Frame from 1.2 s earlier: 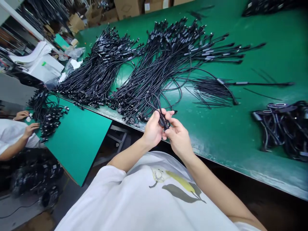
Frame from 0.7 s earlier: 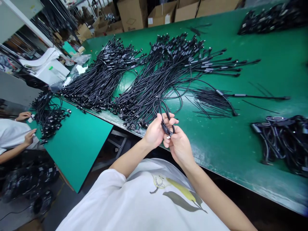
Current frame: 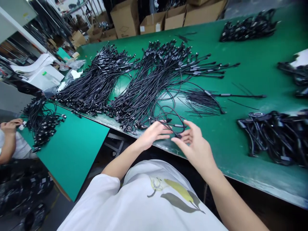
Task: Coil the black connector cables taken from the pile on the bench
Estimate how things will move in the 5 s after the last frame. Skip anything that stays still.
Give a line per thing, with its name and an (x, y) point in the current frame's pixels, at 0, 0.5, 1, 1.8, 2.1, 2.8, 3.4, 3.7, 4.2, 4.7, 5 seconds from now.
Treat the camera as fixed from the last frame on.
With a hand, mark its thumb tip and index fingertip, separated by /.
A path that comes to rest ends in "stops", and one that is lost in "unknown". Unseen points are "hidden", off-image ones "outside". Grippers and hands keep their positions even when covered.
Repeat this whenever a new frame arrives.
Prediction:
black connector cable: (171, 126) (176, 130) (167, 118) (169, 130) (162, 139) (171, 139) (178, 138) (166, 131) (166, 130) (175, 125) (179, 128)
left hand: (165, 124)/(168, 124) (173, 142)/(178, 135) (101, 100)/(103, 96) (123, 108)/(123, 112) (108, 98)/(100, 80) (150, 113)/(157, 102) (173, 142)/(183, 145) (150, 133)/(153, 142) (165, 123)/(173, 119) (171, 123)/(173, 137) (172, 129)/(176, 138)
right hand: (171, 138)/(179, 122) (183, 130)/(182, 121) (203, 130)/(197, 131) (202, 132)/(200, 134) (177, 151)/(179, 156) (168, 153)/(174, 164) (187, 160)/(183, 177) (205, 140)/(201, 140) (182, 153)/(182, 159) (187, 119)/(180, 127) (197, 112)/(189, 123)

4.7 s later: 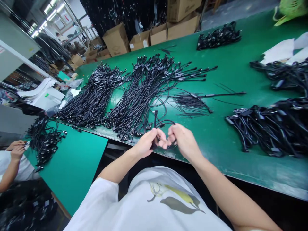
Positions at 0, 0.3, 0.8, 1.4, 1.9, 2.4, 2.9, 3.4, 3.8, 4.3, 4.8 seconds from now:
black connector cable: (163, 130) (168, 132) (179, 144) (177, 143) (172, 136) (177, 141) (180, 148) (178, 154) (175, 142) (168, 133) (175, 131)
black twist tie: hidden hidden hidden hidden hidden hidden hidden hidden hidden (200, 112) (173, 135)
left hand: (157, 129)/(163, 142) (161, 134)/(167, 142) (175, 147)/(179, 154) (180, 141)/(180, 152) (175, 138)/(178, 142) (180, 147)/(188, 149) (183, 150)/(185, 157) (180, 156)/(176, 159) (174, 145)/(173, 151) (169, 134)/(171, 140) (172, 134)/(175, 126)
right hand: (172, 123)/(170, 131) (179, 116)/(176, 126) (193, 118)/(178, 125) (182, 110)/(175, 124) (190, 117)/(183, 115) (179, 126)/(175, 127) (180, 125)/(177, 129) (180, 155)/(185, 158) (186, 135)/(181, 135) (204, 110)/(203, 111) (176, 139)/(175, 140)

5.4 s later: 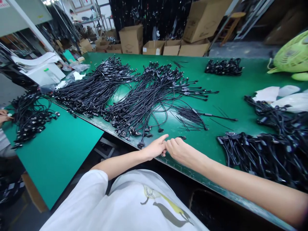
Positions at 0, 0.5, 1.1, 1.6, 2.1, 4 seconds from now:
black connector cable: (169, 144) (170, 134) (171, 136) (173, 136) (244, 146) hidden
black twist tie: (165, 142) (169, 133) (171, 136) hidden hidden hidden
left hand: (169, 144)/(169, 135) (168, 138)/(174, 141) (171, 137)/(169, 149) (178, 142)/(176, 143) (184, 148)/(183, 141) (138, 121)/(141, 117)
right hand: (172, 146)/(172, 146) (171, 131)/(171, 138) (174, 135)/(175, 143) (175, 140)/(175, 149) (251, 157)/(241, 150) (202, 136)/(199, 135)

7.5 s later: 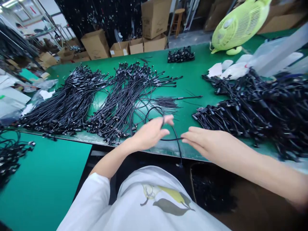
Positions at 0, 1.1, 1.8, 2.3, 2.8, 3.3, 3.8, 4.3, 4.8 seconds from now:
black connector cable: (161, 132) (151, 112) (150, 123) (142, 114) (154, 131) (156, 131) (157, 130) (154, 132) (159, 136)
left hand: (171, 132)/(173, 123) (137, 127)/(143, 131) (141, 124)/(149, 127) (124, 115)/(137, 111) (156, 140)/(159, 148) (143, 122)/(153, 133) (147, 127)/(154, 136) (158, 140)/(154, 145) (159, 136)/(164, 143)

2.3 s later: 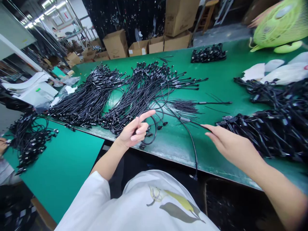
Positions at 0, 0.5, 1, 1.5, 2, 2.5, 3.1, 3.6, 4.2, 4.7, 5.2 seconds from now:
black connector cable: (159, 117) (170, 136) (172, 136) (173, 135) (170, 137) (176, 142) (167, 133) (174, 139) (160, 136) (163, 137) (161, 131)
black twist tie: hidden hidden hidden hidden hidden hidden hidden hidden (180, 123) (186, 125) (193, 127)
left hand: (141, 116)/(154, 113) (173, 146)/(174, 155) (159, 125)/(169, 138) (163, 131)/(169, 141) (174, 146)/(168, 151) (176, 143)/(180, 150) (170, 130)/(169, 140) (173, 138)/(175, 144) (164, 137)/(161, 144) (166, 135)/(165, 143) (164, 136)/(163, 142)
right hand: (205, 135)/(200, 128) (175, 137)/(175, 132) (186, 122)/(183, 134) (183, 121)/(181, 127) (175, 120)/(168, 125) (187, 111)/(169, 121) (182, 114)/(175, 117) (176, 127)/(173, 128) (184, 125)/(182, 123) unknown

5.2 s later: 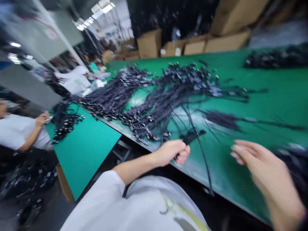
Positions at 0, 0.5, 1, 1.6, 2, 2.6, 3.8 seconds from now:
black connector cable: (187, 141) (187, 143) (181, 160) (188, 137) (198, 137) (195, 140) hidden
black connector cable: (193, 125) (193, 125) (193, 125) (193, 125) (193, 125) (193, 125) (210, 139)
black twist tie: (231, 147) (186, 150) (187, 144) (188, 138) (199, 137) (193, 143) hidden
left hand: (190, 148)/(186, 154) (188, 148)/(192, 142) (193, 156)/(195, 160) (190, 136)/(196, 138) (189, 139)/(193, 155) (196, 150)/(197, 141) (215, 202)/(219, 198)
right hand: (224, 148)/(225, 147) (188, 153)/(187, 155) (187, 161)/(187, 160) (189, 142)/(189, 143) (199, 137)/(199, 144) (196, 144)/(195, 151) unknown

